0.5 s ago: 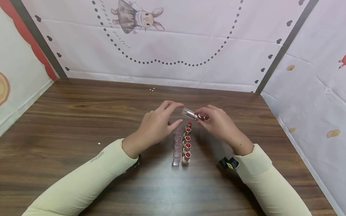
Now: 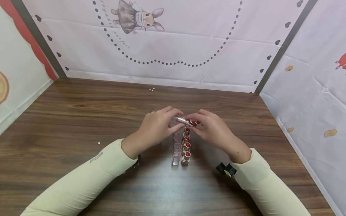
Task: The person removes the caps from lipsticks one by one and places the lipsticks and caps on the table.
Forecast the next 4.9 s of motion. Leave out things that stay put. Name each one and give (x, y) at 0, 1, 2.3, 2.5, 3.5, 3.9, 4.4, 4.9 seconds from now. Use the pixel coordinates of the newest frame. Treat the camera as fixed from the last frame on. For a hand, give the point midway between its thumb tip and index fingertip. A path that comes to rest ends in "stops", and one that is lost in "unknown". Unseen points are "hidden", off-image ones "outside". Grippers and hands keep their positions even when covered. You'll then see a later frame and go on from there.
red and gold lipstick: (189, 122) (189, 122) (191, 120) (191, 120) (193, 119) (193, 116) (192, 112) (190, 116)
clear lipstick cap: (180, 120) (180, 120) (177, 118) (176, 118) (176, 115) (172, 113) (170, 112) (173, 118)
left hand: (177, 120) (175, 121) (174, 120) (174, 119) (171, 116) (167, 114) (165, 112) (167, 117)
right hand: (181, 124) (182, 124) (185, 123) (185, 122) (186, 121) (187, 120) (187, 115) (185, 120)

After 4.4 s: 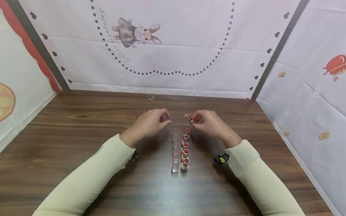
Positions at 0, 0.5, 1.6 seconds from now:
clear lipstick cap: (169, 120) (172, 126) (174, 126)
right hand: (186, 123) (183, 127) (183, 130)

